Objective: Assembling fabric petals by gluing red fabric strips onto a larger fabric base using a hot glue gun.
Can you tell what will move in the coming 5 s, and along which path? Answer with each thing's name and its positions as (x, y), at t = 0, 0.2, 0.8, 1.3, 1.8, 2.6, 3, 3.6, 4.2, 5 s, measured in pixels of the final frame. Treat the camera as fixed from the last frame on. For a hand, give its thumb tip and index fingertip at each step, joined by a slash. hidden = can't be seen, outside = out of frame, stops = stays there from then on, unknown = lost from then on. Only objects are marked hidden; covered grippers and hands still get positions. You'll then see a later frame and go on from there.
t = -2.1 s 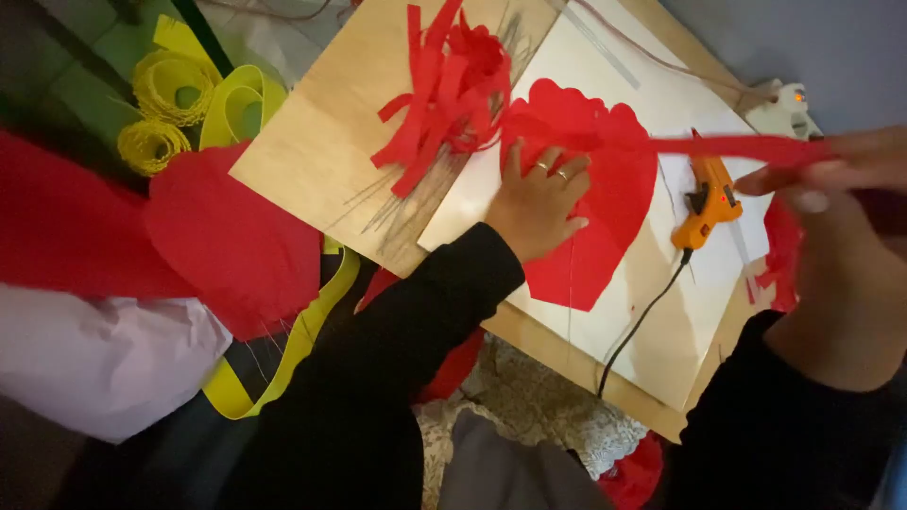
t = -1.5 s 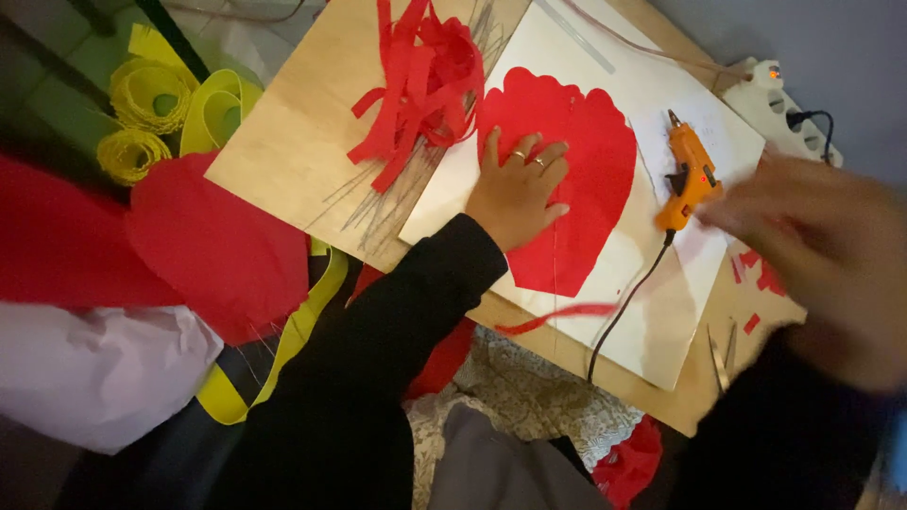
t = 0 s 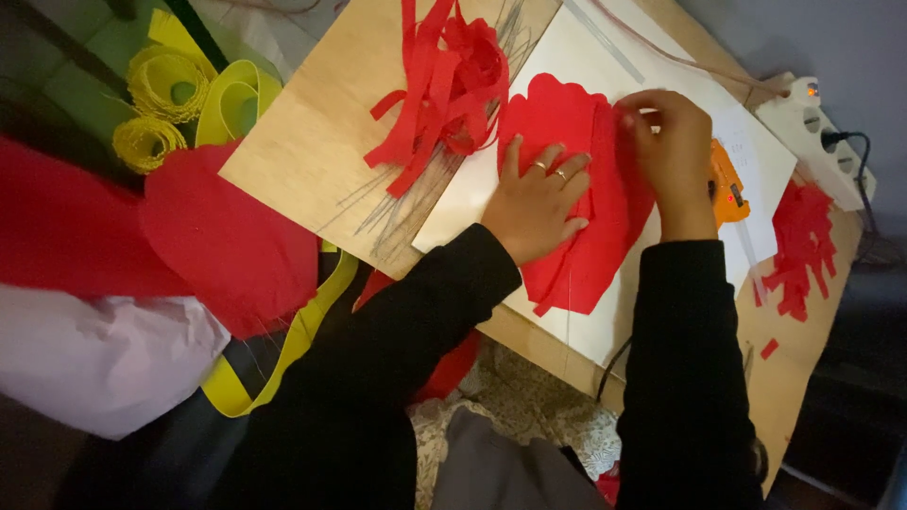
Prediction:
right hand: (629, 121)/(625, 107) (630, 145)/(612, 115) (606, 115)/(610, 119) (605, 121)/(606, 119) (613, 124)/(609, 113) (597, 172)/(603, 155) (597, 172)/(603, 158) (612, 160)/(597, 147) (595, 131)/(604, 139) (622, 160)/(605, 127)

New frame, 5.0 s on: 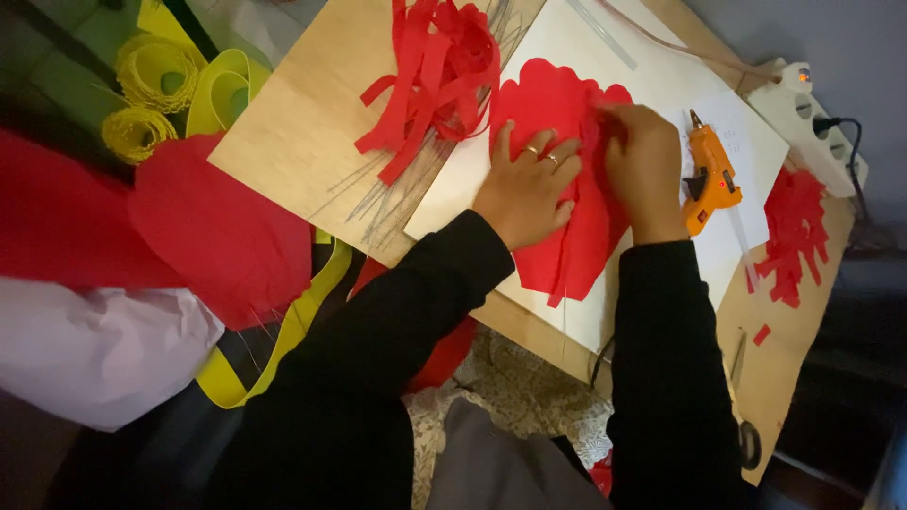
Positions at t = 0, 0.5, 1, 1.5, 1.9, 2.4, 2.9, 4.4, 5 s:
red fabric strip: (581, 194) (581, 192) (579, 192) (580, 195) (580, 195) (566, 194) (575, 191) (614, 99) (614, 99)
orange hot glue gun: (713, 173) (713, 173) (713, 173) (713, 173) (713, 173) (713, 173) (713, 173) (713, 173) (731, 184)
left hand: (568, 197)/(571, 160) (571, 195)/(570, 157) (568, 197)/(570, 157) (566, 200)/(571, 160) (567, 208)/(571, 167) (550, 149)/(569, 120) (583, 140)/(601, 131) (590, 189)/(593, 176) (576, 209)/(584, 182)
right hand: (620, 140)/(603, 107) (592, 98)/(601, 105) (606, 102)/(604, 101) (633, 145)/(606, 105) (583, 113)/(594, 116) (595, 204)/(603, 171) (588, 218)/(583, 195) (695, 211)/(695, 222) (724, 212)/(708, 217)

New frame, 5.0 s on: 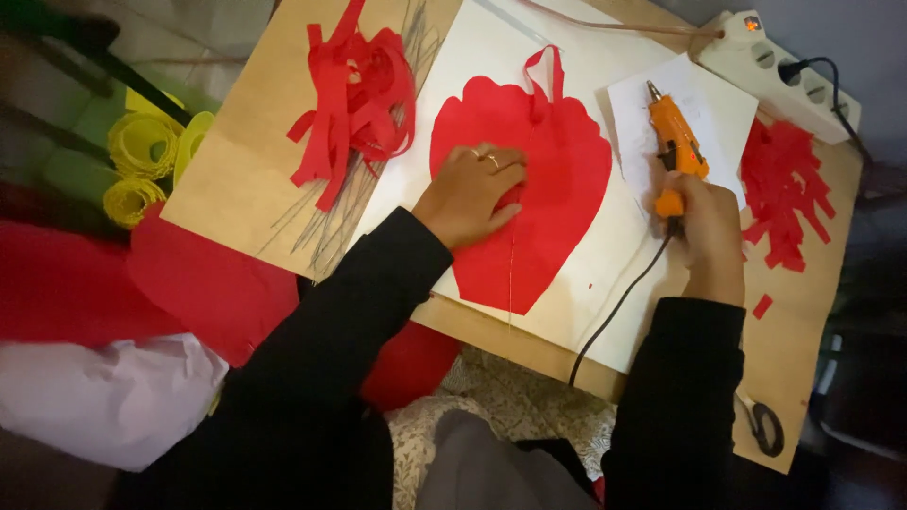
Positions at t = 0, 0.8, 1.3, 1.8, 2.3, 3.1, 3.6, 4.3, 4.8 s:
orange hot glue gun: (679, 147) (660, 151) (596, 177) (581, 179) stops
left hand: (516, 203)/(520, 176) (520, 224)/(519, 186) (514, 231)/(519, 185) (510, 230)/(513, 187) (511, 232)/(514, 186) (510, 230)/(513, 188) (510, 232)/(514, 184) (504, 195)/(510, 172) (588, 213)/(630, 181)
right hand: (678, 177)/(667, 185) (646, 204)/(638, 174) (576, 217)/(579, 199) (572, 209)/(573, 198) (569, 205)/(571, 200) (571, 206)/(571, 212) (570, 208)/(568, 200) (568, 211)/(567, 200) (578, 213)/(574, 196)

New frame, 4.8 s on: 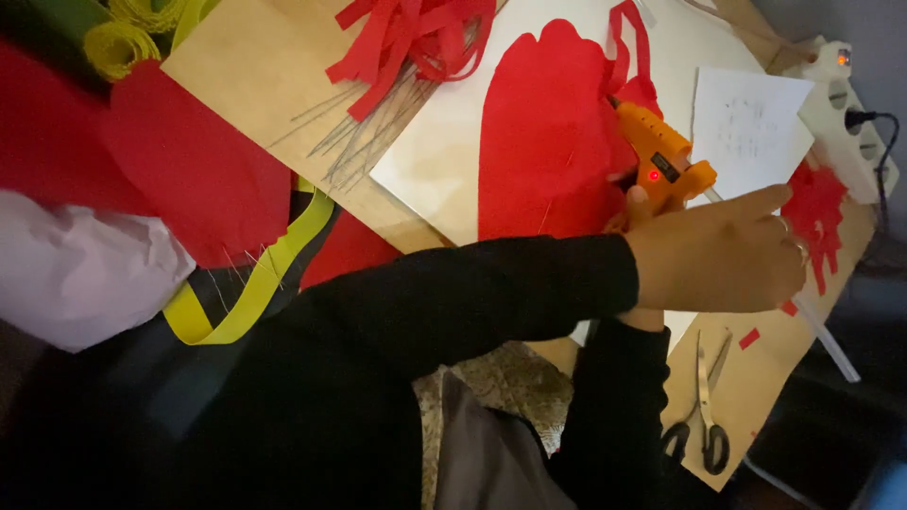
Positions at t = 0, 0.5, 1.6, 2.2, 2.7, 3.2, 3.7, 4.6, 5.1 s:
left hand: (649, 199)/(708, 178) (798, 225)/(818, 232) (556, 196)/(573, 172) stops
right hand: (653, 195)/(651, 175) (659, 203)/(654, 179) (643, 180)/(639, 185) (641, 182)/(631, 197) (635, 181)/(626, 192) (631, 183)/(624, 188) (632, 179)/(624, 194) (640, 187)/(632, 207) (638, 194)/(630, 206)

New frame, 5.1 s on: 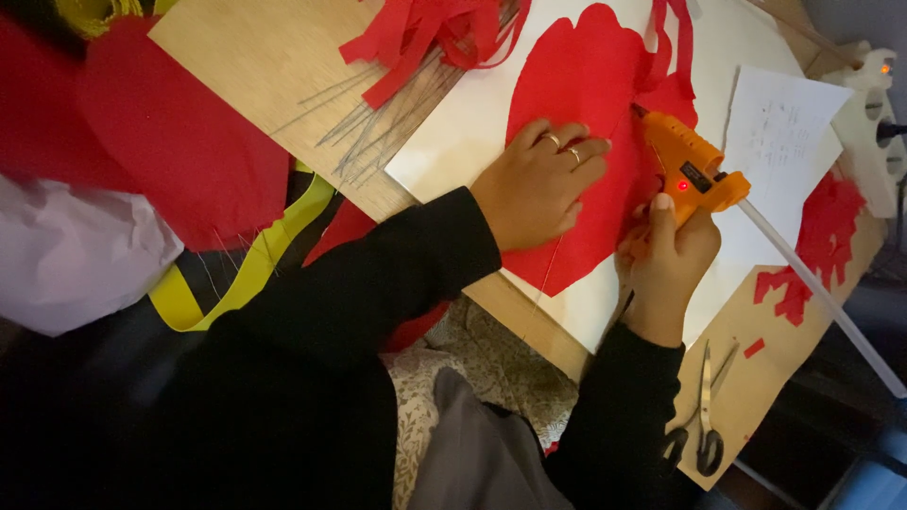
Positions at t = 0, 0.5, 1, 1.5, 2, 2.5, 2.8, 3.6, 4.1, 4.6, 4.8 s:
orange hot glue gun: (690, 169) (684, 168) (684, 169) (684, 172) (685, 176) (684, 178) (685, 180) (676, 183) stops
right hand: (667, 200)/(655, 210) (654, 198)/(647, 210) (653, 200)/(645, 214) (663, 204)/(652, 213) (663, 206)/(654, 211) (659, 209)/(651, 220) (662, 213)/(657, 215) (649, 215)/(640, 238) (648, 217)/(637, 245) (652, 216)/(643, 250) (647, 215)/(644, 251)

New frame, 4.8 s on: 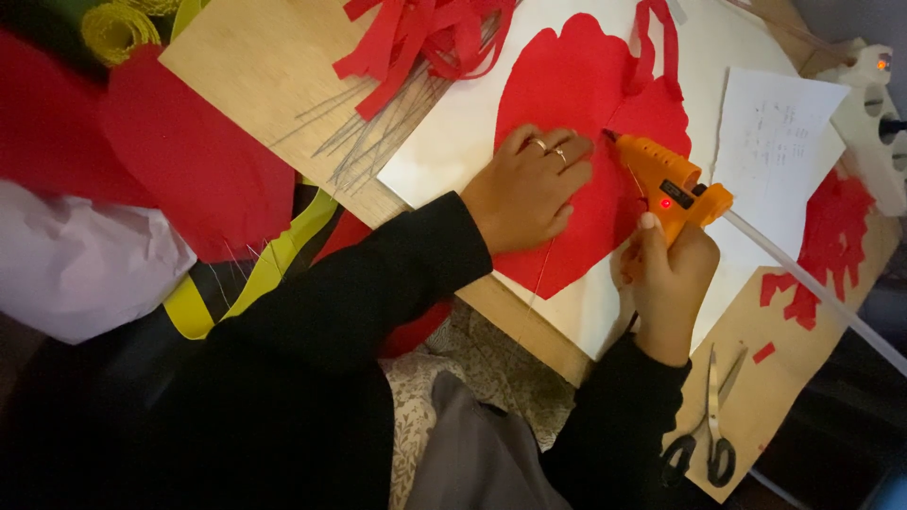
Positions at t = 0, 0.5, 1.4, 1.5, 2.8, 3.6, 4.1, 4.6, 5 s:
red fabric strip: (659, 34) (659, 34) (659, 34) (659, 34) (664, 45) (642, 139) (633, 142) (621, 148) (622, 140)
orange hot glue gun: (670, 186) (675, 188) (680, 190) (679, 191) (761, 192) stops
right hand: (642, 215)/(643, 251) (645, 220)/(644, 261) (655, 215)/(649, 254) (652, 220)/(648, 254) (643, 82)/(658, 78) (610, 154)/(619, 139) (607, 158)/(611, 143) (637, 207)/(597, 202) (655, 137)/(637, 96)

